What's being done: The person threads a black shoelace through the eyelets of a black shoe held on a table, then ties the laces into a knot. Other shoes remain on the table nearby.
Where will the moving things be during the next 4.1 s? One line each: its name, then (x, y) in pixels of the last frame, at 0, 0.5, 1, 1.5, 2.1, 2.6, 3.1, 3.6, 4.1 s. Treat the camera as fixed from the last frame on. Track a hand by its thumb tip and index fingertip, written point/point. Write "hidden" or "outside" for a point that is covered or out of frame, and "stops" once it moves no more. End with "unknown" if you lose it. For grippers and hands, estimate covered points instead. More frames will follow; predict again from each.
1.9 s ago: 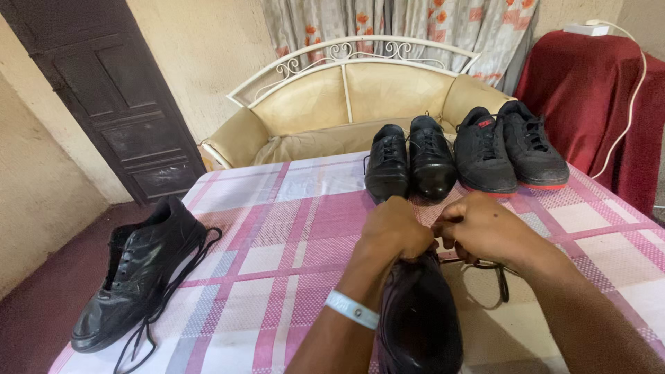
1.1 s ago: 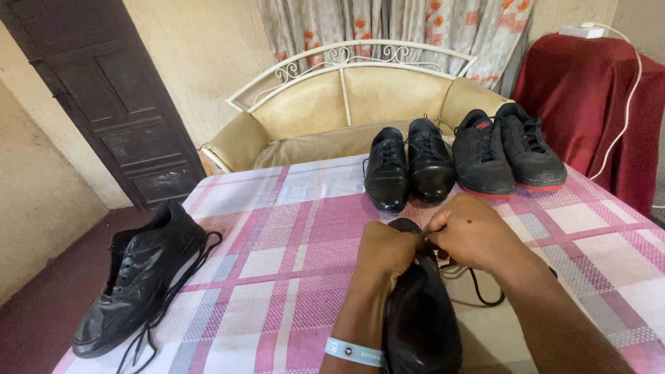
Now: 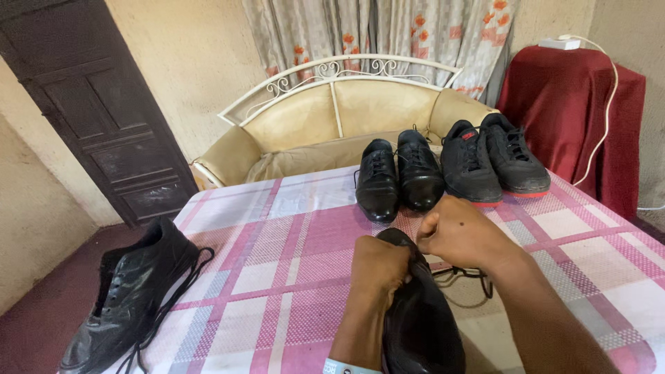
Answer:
black shoelace: (459, 274) (508, 268) (482, 295) (451, 277) (482, 290) (481, 291) (505, 268) (451, 269) (460, 260)
left hand: (406, 251)/(409, 264) (416, 247)/(409, 258) (416, 249)/(413, 262) (418, 246)/(410, 269) (402, 251)/(412, 262) (405, 252)/(403, 252) (386, 236)/(392, 233) (398, 226)/(383, 235) (405, 262)/(383, 248)
right hand: (420, 246)/(428, 248) (418, 242)/(429, 241) (425, 251)/(435, 250) (431, 249)/(438, 249) (426, 254)/(427, 257) (419, 253)/(425, 259) (407, 252)/(406, 241) (414, 197)/(407, 204) (461, 90)/(445, 96)

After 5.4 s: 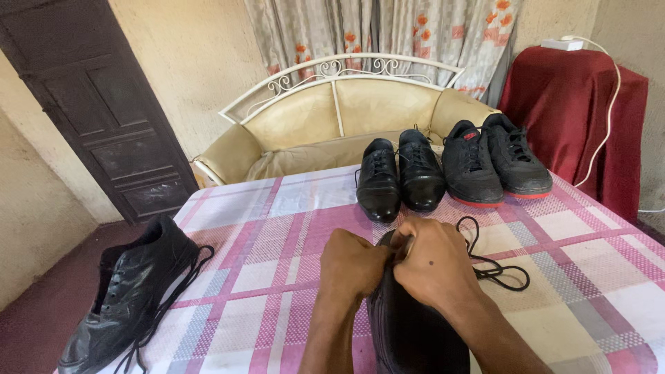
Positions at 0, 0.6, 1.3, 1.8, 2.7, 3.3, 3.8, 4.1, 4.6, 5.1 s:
black shoelace: (485, 266) (486, 266) (464, 224) (356, 248) (523, 251) (534, 247) (450, 246) (482, 268) (480, 297) (453, 242)
left hand: (387, 249)/(371, 270) (381, 250)/(381, 261) (379, 262)/(373, 255) (326, 230)/(343, 230) (381, 254)/(369, 253) (352, 243)/(346, 246) (309, 245)/(310, 239) (341, 239)/(336, 222) (370, 246)/(369, 245) (302, 249)/(307, 248)
right hand: (407, 257)/(398, 249) (404, 253)/(403, 245) (409, 250)/(415, 248) (421, 258)/(437, 256) (426, 263)/(409, 240) (420, 261)/(420, 258) (478, 252)/(484, 258) (482, 235)/(483, 200) (434, 247)/(435, 251) (519, 245)/(513, 238)

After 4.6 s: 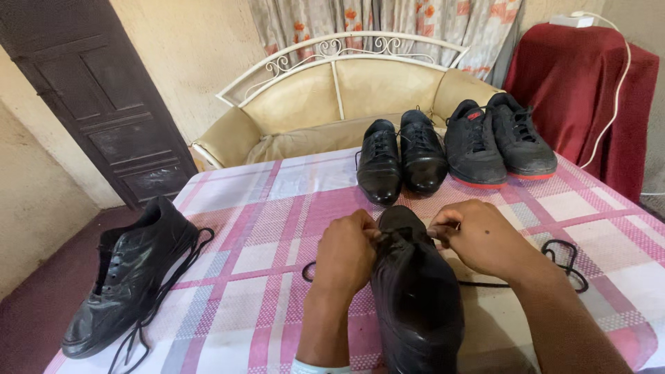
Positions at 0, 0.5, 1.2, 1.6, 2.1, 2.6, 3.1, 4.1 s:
black shoelace: (483, 284) (456, 229) (520, 236) (425, 233) (454, 226) (382, 205) (348, 224) (295, 225)
left hand: (372, 233)/(371, 232) (303, 236)/(308, 235) (375, 230)/(369, 231) (331, 227)/(329, 230) (251, 221)/(251, 223) (366, 208)/(366, 200) (296, 205)/(309, 197) (179, 164)/(186, 162)
right hand: (436, 234)/(437, 238) (523, 232)/(517, 225) (422, 232)/(421, 231) (447, 228)/(444, 230) (548, 213)/(544, 206) (393, 214)/(387, 204) (402, 208)/(404, 169) (391, 213)/(394, 202)

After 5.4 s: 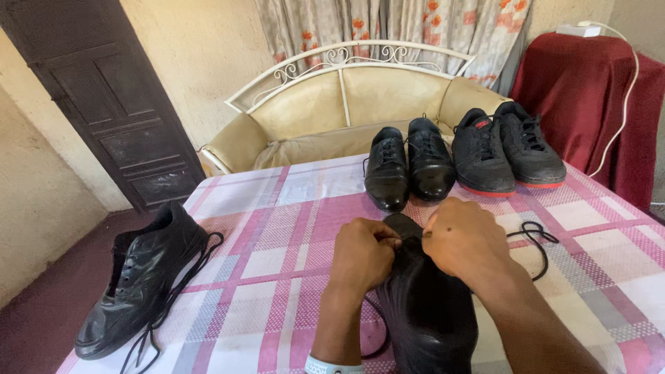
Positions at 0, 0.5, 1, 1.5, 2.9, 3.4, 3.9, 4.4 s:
black shoelace: (528, 237) (531, 237) (532, 240) (533, 236) (473, 238) (500, 238) (454, 242) (515, 260)
left hand: (394, 241)/(396, 238) (397, 245)/(395, 240) (415, 246)/(413, 241) (416, 240)/(413, 236) (414, 241)/(420, 231) (410, 248)/(416, 238) stops
right hand: (428, 239)/(431, 236) (428, 247)/(440, 240) (436, 246)/(436, 245) (435, 242)/(434, 240) (483, 255)/(486, 233) (519, 239)/(529, 253) (456, 259)/(451, 247) (542, 274)/(539, 272)

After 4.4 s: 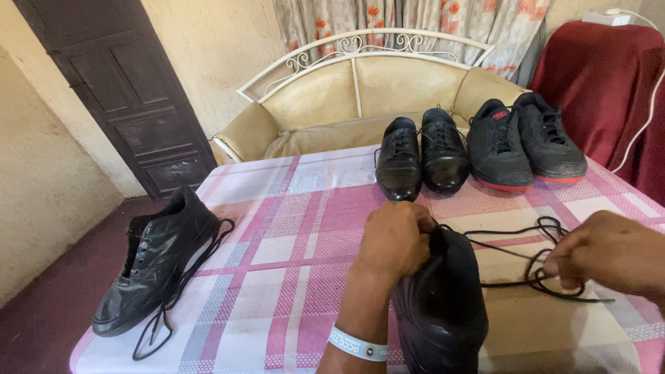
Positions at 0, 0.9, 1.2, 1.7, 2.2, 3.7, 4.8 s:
black shoelace: (532, 255) (529, 254) (528, 251) (436, 195) (434, 216) (448, 227) (487, 262)
left hand: (422, 238)/(429, 229) (450, 226)/(451, 218) (455, 216)/(470, 212) (421, 159)/(431, 143) (407, 158)/(407, 140) (429, 173)/(412, 146) (431, 179)/(431, 178)
right hand: (560, 270)/(558, 268) (549, 291)/(566, 301) (568, 286)/(580, 267) (441, 202)/(435, 195) (455, 204)/(449, 180) (432, 208)/(422, 184) (448, 204)/(445, 200)

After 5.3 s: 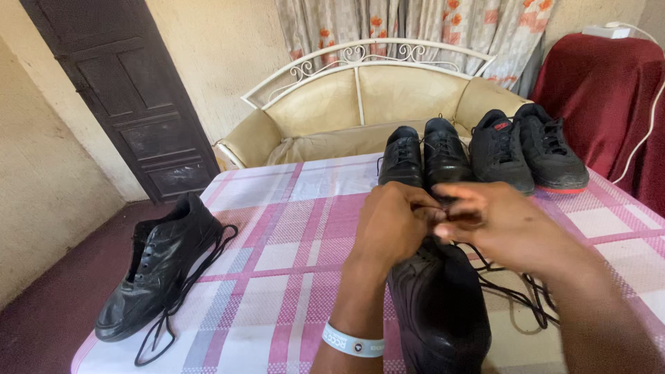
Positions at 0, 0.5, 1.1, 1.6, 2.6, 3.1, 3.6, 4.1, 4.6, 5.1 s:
black shoelace: (499, 283) (489, 284) (491, 285) (584, 315) (573, 308) (556, 302) (551, 298) (553, 302) (549, 299) (367, 268)
left hand: (433, 215)/(433, 211) (432, 267)/(410, 257) (439, 250)/(418, 249) (420, 241)/(396, 236) (416, 242)/(391, 244) (404, 239)/(399, 247) (405, 241)/(397, 258) (408, 244)/(394, 261) (378, 243)/(394, 244) (363, 236)/(363, 218)
right hand: (444, 233)/(437, 196) (434, 214)/(436, 215) (434, 223)/(436, 230) (427, 240)/(425, 235) (430, 238)/(433, 246) (417, 253)/(427, 252) (429, 248)/(432, 247) (429, 250)/(431, 248) (430, 255)/(427, 236) (428, 242)/(435, 227)

